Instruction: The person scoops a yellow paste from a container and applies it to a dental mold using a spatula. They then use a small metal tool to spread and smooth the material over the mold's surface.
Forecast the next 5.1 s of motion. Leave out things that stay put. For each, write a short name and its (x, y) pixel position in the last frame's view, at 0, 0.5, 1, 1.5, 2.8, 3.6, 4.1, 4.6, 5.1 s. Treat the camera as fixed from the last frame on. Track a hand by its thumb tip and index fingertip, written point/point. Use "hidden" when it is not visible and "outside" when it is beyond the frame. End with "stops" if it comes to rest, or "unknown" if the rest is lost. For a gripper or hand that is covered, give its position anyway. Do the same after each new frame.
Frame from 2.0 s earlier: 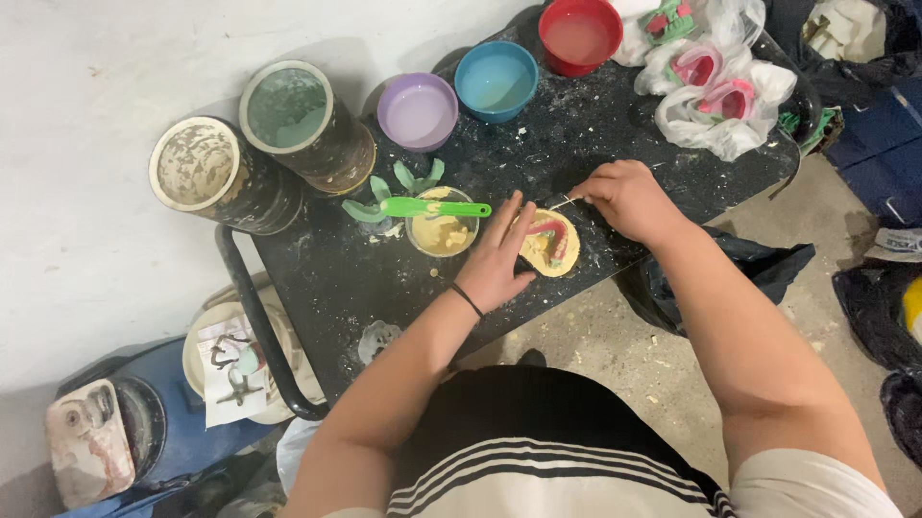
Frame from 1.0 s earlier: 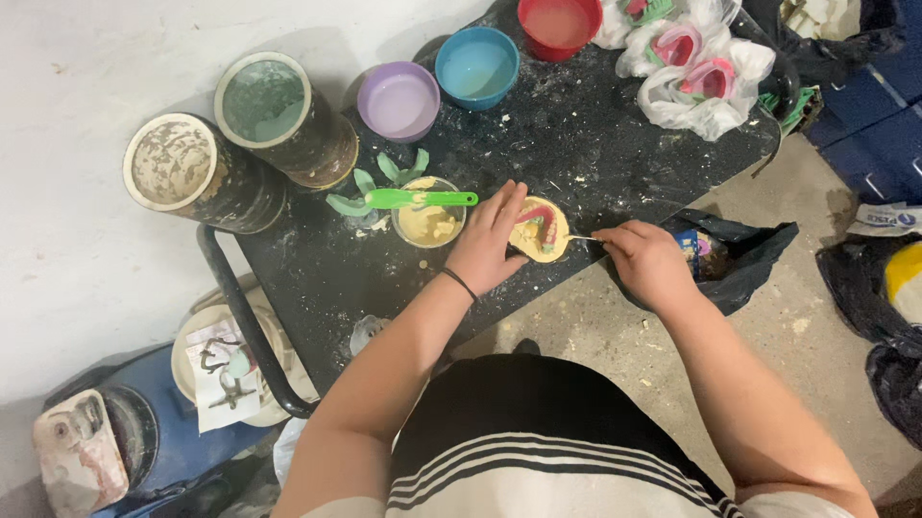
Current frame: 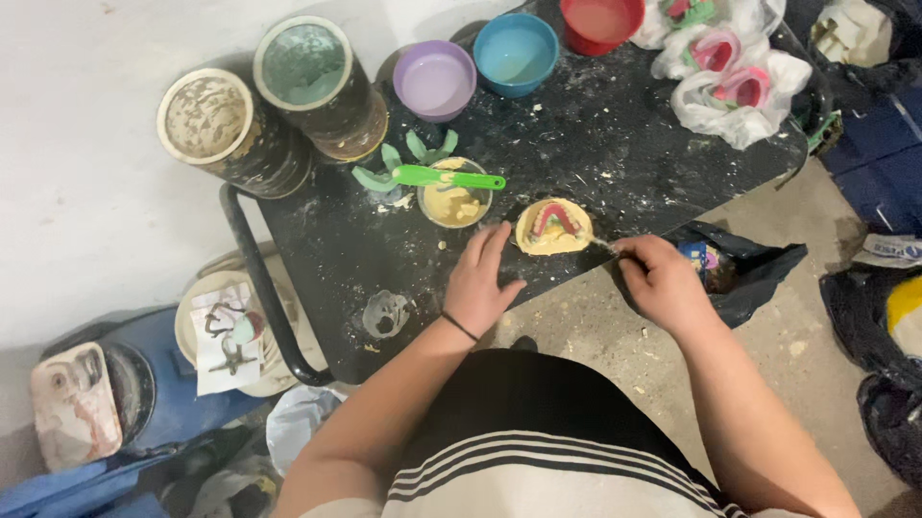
small metal spatula: (602, 245) (473, 196) (471, 216) (568, 236) (568, 248) (569, 240) (565, 250) (492, 208) (462, 217)
left hand: (522, 283)/(506, 223) (448, 238)/(441, 156) (453, 232)/(448, 146) (445, 253)/(431, 177) (495, 316)/(501, 302) (493, 314)/(498, 305) (491, 315)/(496, 305) (451, 245)/(453, 227) (446, 231)/(442, 150)
right hand: (624, 264)/(616, 250) (494, 194)/(495, 197) (485, 221)/(490, 222) (580, 258)/(578, 243) (584, 272)/(579, 253) (585, 265)/(580, 248) (584, 278)/(578, 261) (530, 221)/(518, 214) (485, 216)/(485, 222)

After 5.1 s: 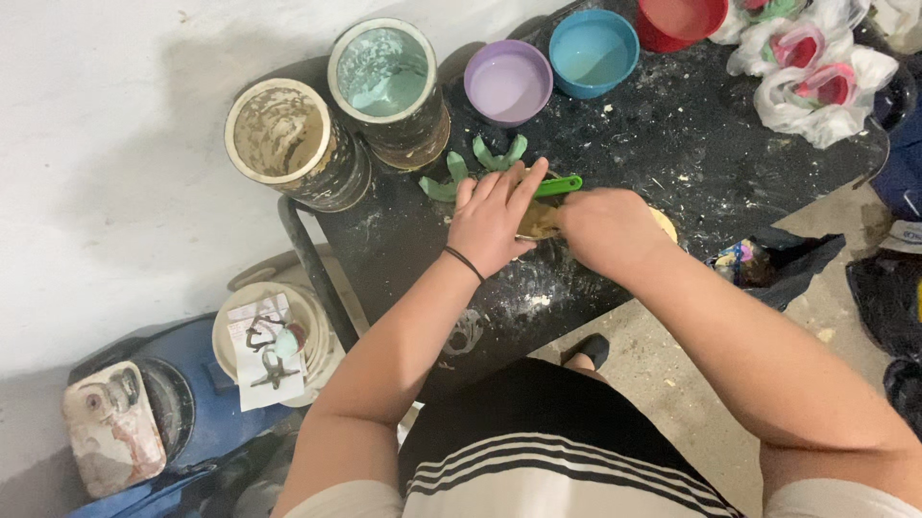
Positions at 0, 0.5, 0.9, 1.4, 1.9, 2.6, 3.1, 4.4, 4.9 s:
small metal spatula: (552, 230) (673, 249) (657, 251) (657, 263) (664, 259) (664, 245) (659, 258) stops
left hand: (529, 243)/(539, 162) (551, 269)/(561, 212) (584, 333)/(598, 309) (584, 330)/(595, 316) stops
right hand: (577, 228)/(577, 235) (692, 272)/(693, 257) (679, 283)/(668, 263) (685, 284)/(673, 267) (687, 280)/(681, 266) (689, 269)/(683, 256) (677, 279)/(675, 269) stops

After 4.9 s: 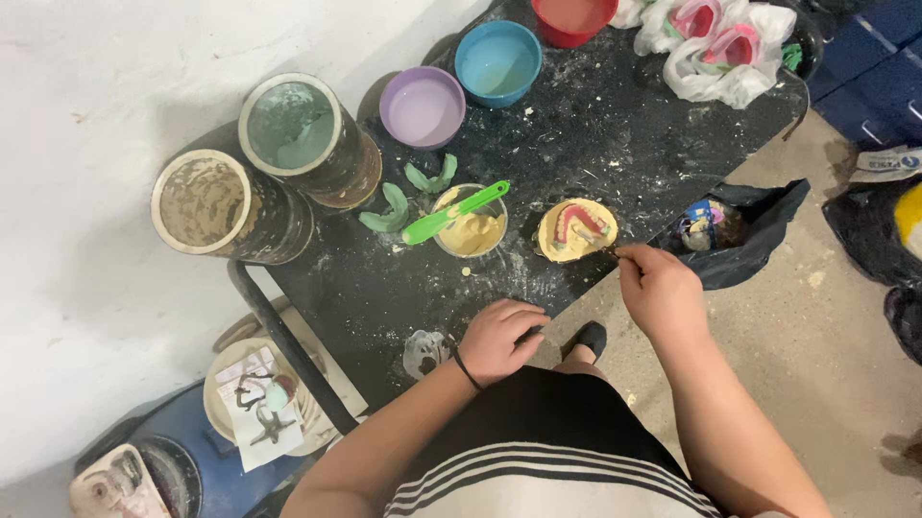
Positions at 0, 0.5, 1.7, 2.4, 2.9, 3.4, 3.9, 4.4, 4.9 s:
right hand: (626, 264)/(620, 255) (622, 263)/(618, 253) (624, 259)/(622, 252) (619, 261)/(614, 252) (622, 265)/(617, 257) (629, 273)/(621, 266) (640, 274)/(633, 266) (644, 272)/(639, 265) (634, 274)/(628, 265)

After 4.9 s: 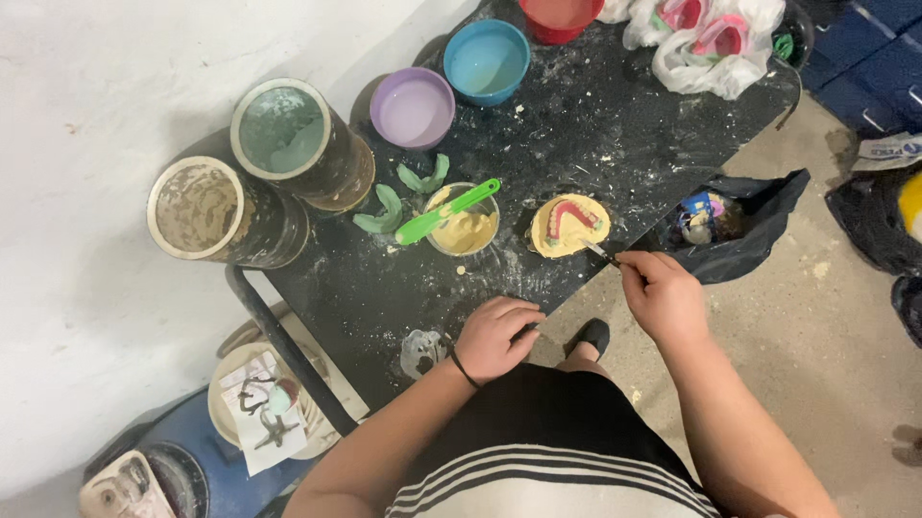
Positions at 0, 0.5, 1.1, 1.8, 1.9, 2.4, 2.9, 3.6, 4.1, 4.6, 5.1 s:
small metal spatula: (601, 252) (594, 248) (592, 250) (611, 248) (612, 246) (601, 257) (596, 253) (601, 256) (606, 249) (589, 261) (643, 229)
right hand: (626, 266)/(619, 258) (620, 266)/(613, 258) (621, 267)/(612, 259) (636, 265)/(630, 258) (642, 266)/(635, 258) (627, 272)/(621, 263) (622, 272)/(616, 263) (625, 273)/(620, 264) (629, 266)/(621, 256) (614, 274)/(607, 267) (667, 248)/(659, 240)

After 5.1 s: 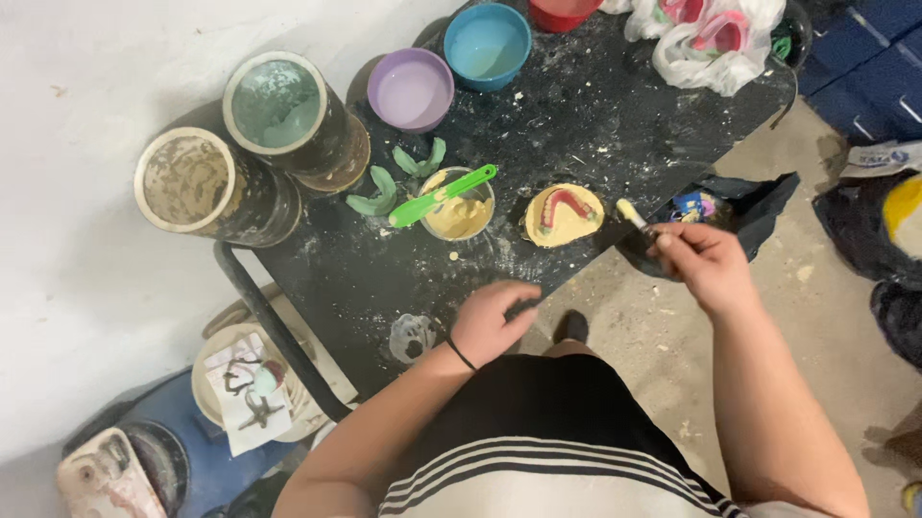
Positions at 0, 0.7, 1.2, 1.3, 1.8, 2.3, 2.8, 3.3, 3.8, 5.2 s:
small metal spatula: (637, 220) (621, 213) (607, 219) (607, 219) (621, 213) (622, 204) (559, 214) (499, 223) (627, 210) (623, 201)
left hand: (535, 311)/(540, 294) (547, 276)/(511, 238) (551, 301)/(551, 289) (552, 301)/(552, 290) (548, 303)/(555, 292) (549, 307)/(556, 296) (488, 250)/(454, 163) (485, 238)/(456, 164) (569, 302)/(549, 270) (565, 297)/(552, 284)
right hand: (659, 240)/(652, 232) (642, 205)/(640, 196) (632, 204)/(633, 207) (633, 203)/(631, 207) (649, 202)/(641, 200) (654, 193)/(646, 190) (512, 184)/(521, 190) (522, 212)/(521, 209) (652, 202)/(641, 193) (640, 189)/(635, 185)

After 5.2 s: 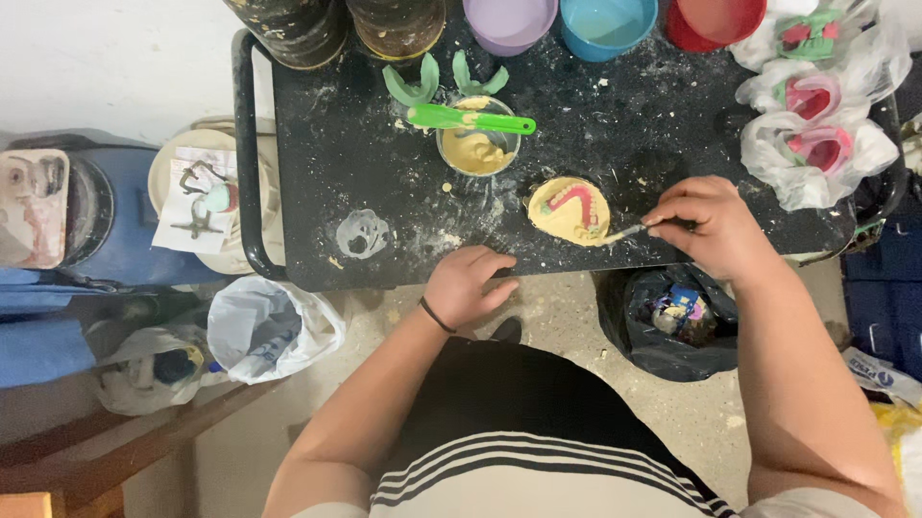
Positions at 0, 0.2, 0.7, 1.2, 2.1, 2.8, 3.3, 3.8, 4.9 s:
small metal spatula: (625, 232) (622, 226) (619, 228) (622, 219) (617, 216) (625, 217) (627, 213) (633, 244) (616, 248)
left hand: (516, 282)/(513, 263) (516, 282)/(513, 263) (516, 281)/(512, 263) (516, 282)/(513, 263) (516, 281)/(513, 264) (516, 282)/(513, 263) (515, 280)/(512, 264) (552, 256)/(573, 179) (581, 253)/(575, 179)
right hand: (648, 230)/(645, 223) (640, 224)/(638, 216) (640, 225)/(637, 220) (645, 218)/(643, 210) (633, 215)/(630, 208) (647, 212)/(643, 206) (650, 210)/(647, 201) (642, 276)/(635, 265) (607, 265)/(619, 241)

